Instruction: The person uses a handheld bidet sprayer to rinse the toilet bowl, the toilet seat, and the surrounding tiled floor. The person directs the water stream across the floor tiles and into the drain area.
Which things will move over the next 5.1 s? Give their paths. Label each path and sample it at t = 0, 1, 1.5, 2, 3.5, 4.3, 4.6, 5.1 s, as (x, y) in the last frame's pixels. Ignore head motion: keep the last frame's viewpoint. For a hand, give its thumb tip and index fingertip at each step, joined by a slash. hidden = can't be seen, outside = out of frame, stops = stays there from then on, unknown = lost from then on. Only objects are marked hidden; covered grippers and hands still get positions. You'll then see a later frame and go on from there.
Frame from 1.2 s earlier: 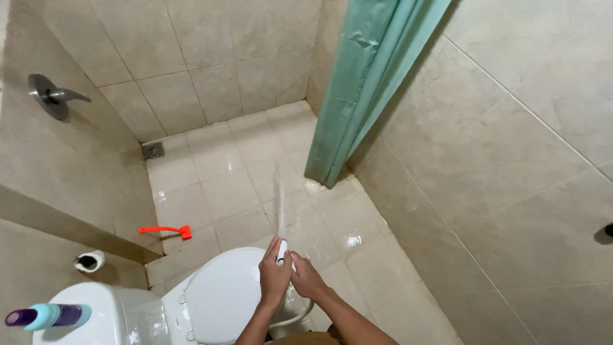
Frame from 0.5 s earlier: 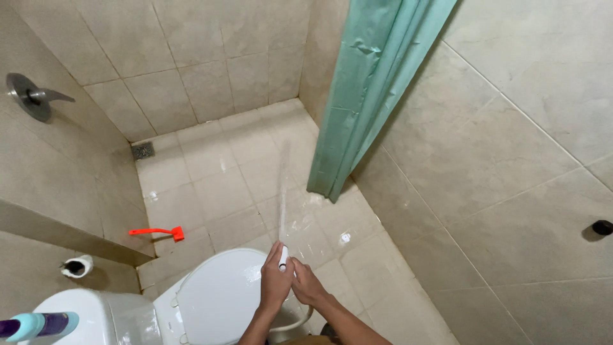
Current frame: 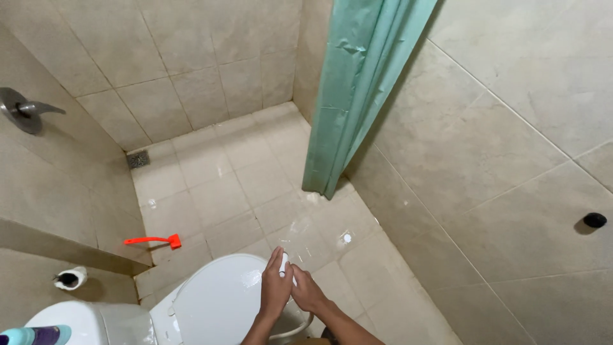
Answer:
white handheld bidet sprayer: (284, 265) (249, 272) (256, 279) (267, 278) (247, 242) (245, 250) (225, 265) (226, 263)
left hand: (287, 262)/(281, 249) (253, 269)/(245, 257) (261, 275)/(251, 263) (271, 274)/(262, 263) (250, 238)/(240, 231) (248, 245)/(235, 239) (228, 261)/(214, 256) (228, 259)/(215, 253)
right hand: (286, 275)/(285, 272) (255, 284)/(256, 283) (261, 285)/(262, 287) (270, 287)/(269, 291) (252, 250)/(252, 252) (254, 257)/(252, 255) (234, 271)/(236, 271) (234, 269)/(233, 270)

